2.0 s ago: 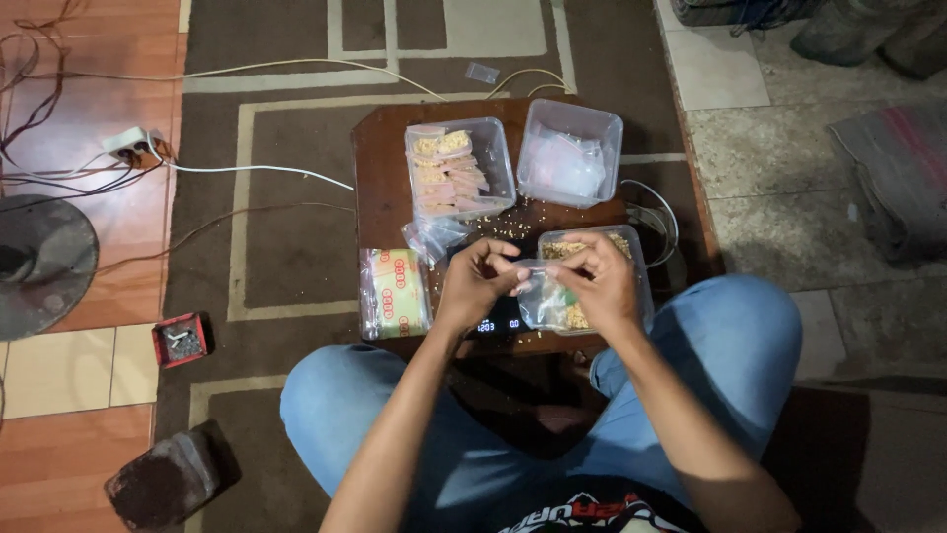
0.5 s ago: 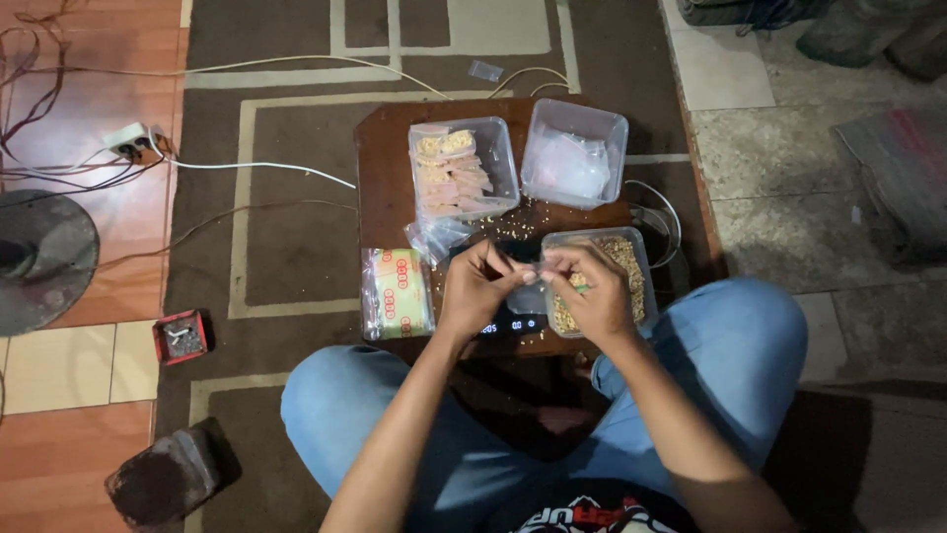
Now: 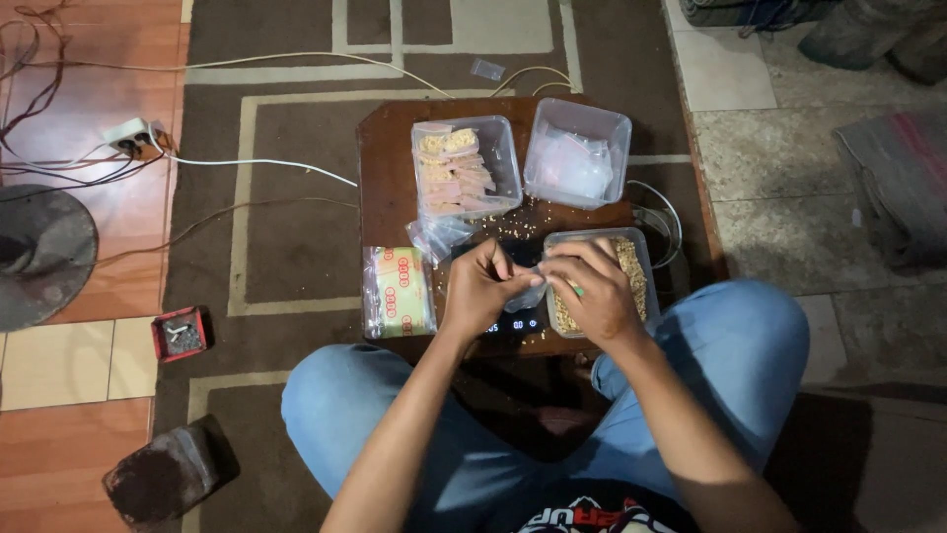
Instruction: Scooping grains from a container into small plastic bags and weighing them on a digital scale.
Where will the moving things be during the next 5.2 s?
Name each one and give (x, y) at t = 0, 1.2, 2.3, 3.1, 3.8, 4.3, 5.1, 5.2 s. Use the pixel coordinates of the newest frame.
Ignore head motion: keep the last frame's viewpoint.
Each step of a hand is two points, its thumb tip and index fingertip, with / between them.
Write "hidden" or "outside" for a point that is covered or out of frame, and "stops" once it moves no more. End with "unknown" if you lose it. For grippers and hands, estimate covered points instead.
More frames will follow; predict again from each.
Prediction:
small clear plastic bag: (525, 292) (527, 297) (526, 297) (526, 297) (529, 294) (528, 291) (536, 323) (529, 316)
left hand: (541, 281)/(509, 281) (542, 284)/(510, 282) (540, 285)/(514, 279) (539, 283)/(512, 280) (537, 289)/(516, 280) (543, 297)/(525, 285) (526, 297)/(521, 293) (517, 292)/(513, 289)
right hand: (546, 270)/(541, 267) (545, 269)/(538, 262) (546, 272)/(541, 266) (542, 268)/(544, 268) (547, 277)/(548, 277) (549, 288)/(549, 285) (531, 293)/(529, 295) (532, 299)/(533, 300)

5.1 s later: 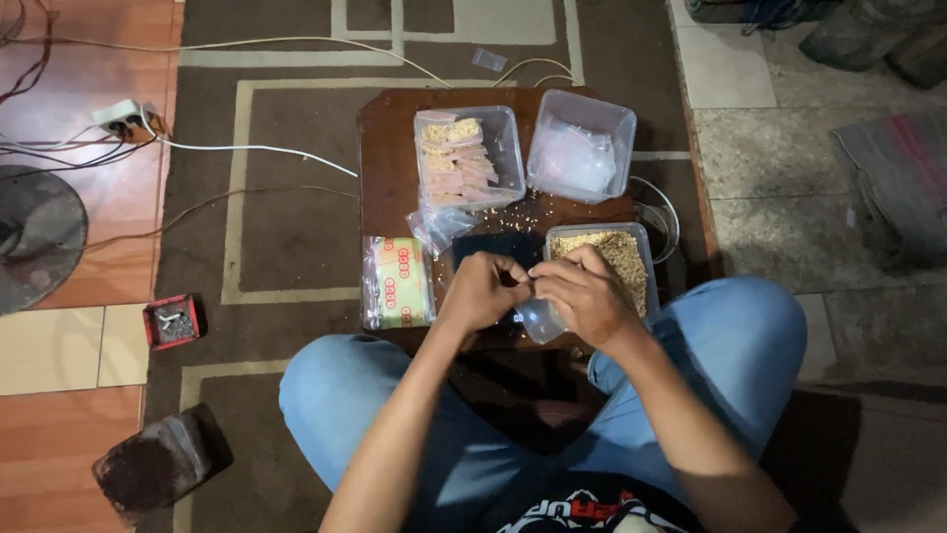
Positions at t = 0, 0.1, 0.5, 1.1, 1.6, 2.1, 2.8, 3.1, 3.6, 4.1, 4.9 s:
small clear plastic bag: (539, 317) (532, 309) (532, 311) (535, 318) (541, 290) (541, 295) (520, 262) (531, 268) (532, 270) (534, 268) (540, 269)
small green scoop: (569, 293) (568, 294) (564, 299) (572, 292) (579, 287) (581, 285) (583, 284) (570, 288) (582, 264) (590, 259) (586, 256)
left hand: (530, 291)/(524, 286) (520, 286)/(516, 283) (532, 291)/(526, 288) (532, 290)/(527, 290) (553, 285)/(561, 281) (562, 318)/(553, 303) (539, 279)/(524, 260) (547, 289)/(531, 259) (544, 291)/(535, 256) (545, 294)/(535, 256) (551, 296)/(537, 257)
right hand: (535, 286)/(533, 289) (536, 292)/(536, 293) (539, 294)/(542, 283) (535, 317)/(535, 303) (542, 293)/(546, 286) (537, 328)/(538, 297) (603, 270)/(621, 266) (572, 276)/(567, 274) (588, 259)/(585, 261) (609, 251)/(601, 255) (614, 246)/(602, 249)

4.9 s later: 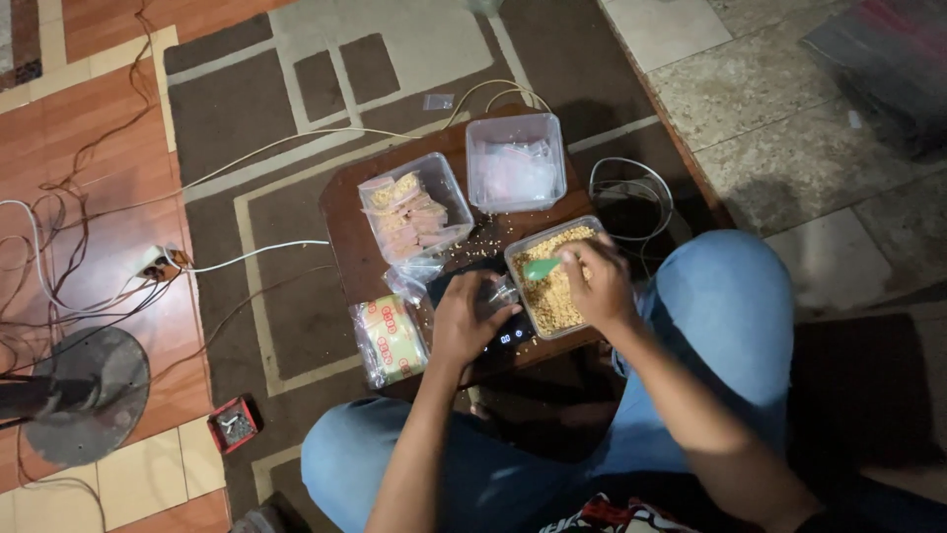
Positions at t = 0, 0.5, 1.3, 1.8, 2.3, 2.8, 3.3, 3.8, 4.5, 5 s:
small green scoop: (542, 268) (551, 271) (513, 292) (544, 275) (555, 266) (524, 277) (548, 270) (558, 268) stops
right hand: (565, 250)/(556, 256) (567, 261)/(561, 263) (529, 280)/(519, 279) (554, 267)/(548, 269) (578, 251)/(566, 259) (547, 262)/(535, 263) (565, 260)/(555, 265) (578, 252)/(566, 260) (570, 249)/(560, 250) (579, 251)/(568, 257)

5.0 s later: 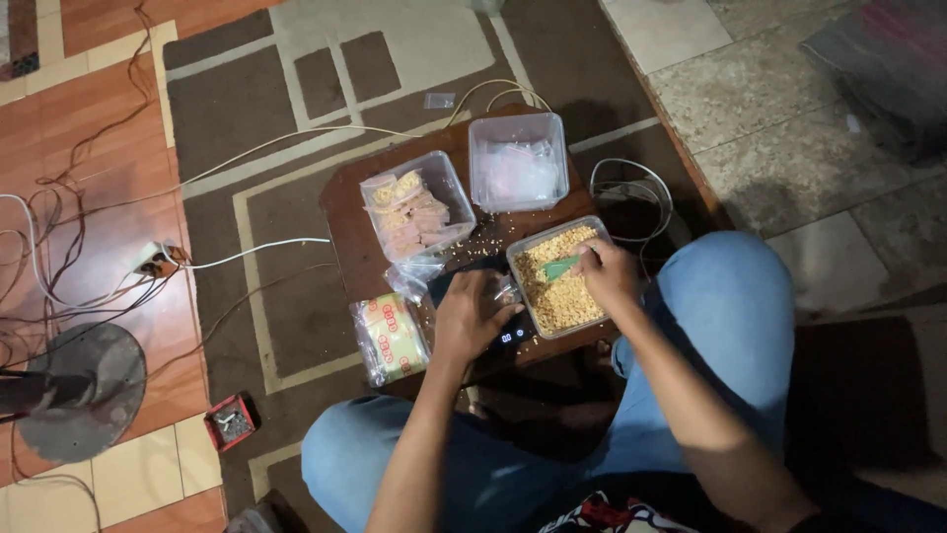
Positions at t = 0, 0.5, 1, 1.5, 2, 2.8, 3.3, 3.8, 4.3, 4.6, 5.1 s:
small green scoop: (559, 266) (524, 282) (552, 269) (540, 269) (550, 273) (532, 280) (552, 285) (543, 280) (542, 288) (562, 276) (516, 293)
right hand: (582, 251)/(571, 256) (541, 271)/(529, 269) (570, 257)/(561, 261) (568, 256)/(552, 260) (566, 262)/(559, 263) (556, 269)/(542, 267) (572, 275)/(562, 278) (572, 262)/(558, 267) (559, 276)/(550, 279) (589, 262)/(576, 266) (541, 278)/(526, 281)

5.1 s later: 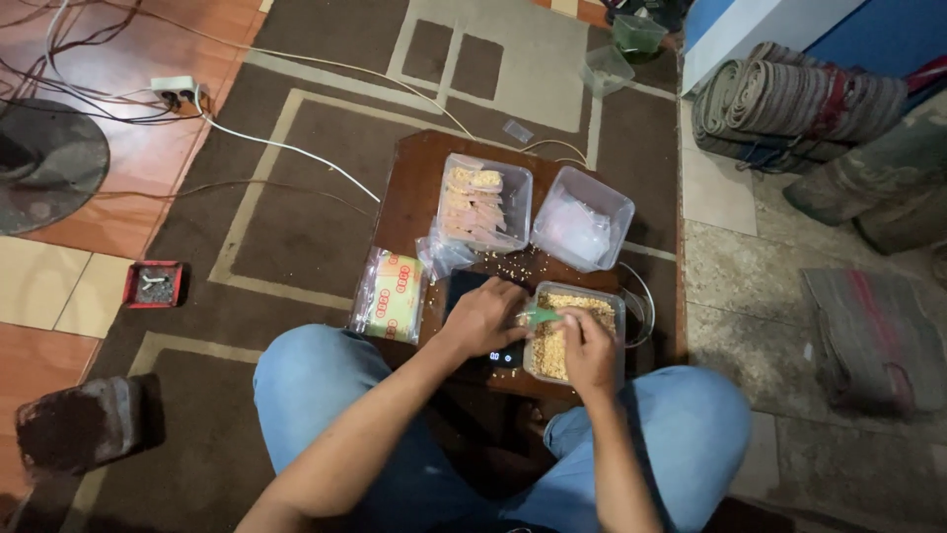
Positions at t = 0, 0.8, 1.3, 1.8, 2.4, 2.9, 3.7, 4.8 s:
small green scoop: (543, 315) (574, 323) (572, 311) (569, 323) (561, 315) (572, 323) (577, 319) (579, 316)
right hand: (572, 315)/(557, 310) (606, 323)/(591, 319) (607, 315)/(592, 315) (602, 326)/(589, 322) (590, 313)/(576, 315) (597, 322)/(582, 322) (600, 320)/(589, 318) (611, 318)/(595, 317)

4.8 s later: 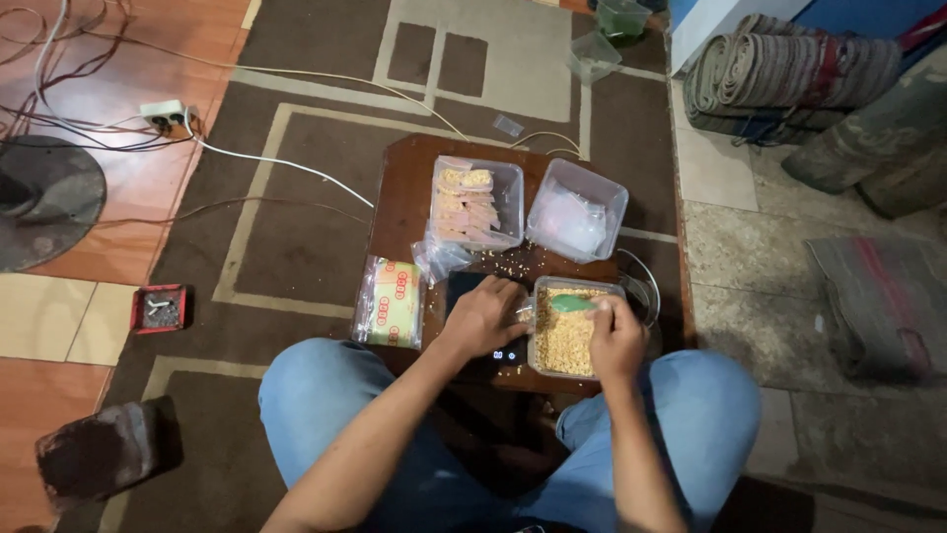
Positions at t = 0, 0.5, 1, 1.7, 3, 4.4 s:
small green scoop: (573, 302) (565, 313) (540, 312) (568, 313) (561, 294) (605, 296)
left hand: (525, 333)/(519, 298) (525, 332)/(519, 299) (524, 333)/(518, 298) (525, 332)/(518, 297) (536, 319)/(533, 287) (519, 318)/(513, 274)
right hand: (605, 302)/(589, 302) (590, 309)/(577, 308) (567, 308)/(553, 307) (592, 309)/(578, 309) (591, 300)/(577, 301) (638, 301)/(622, 300)

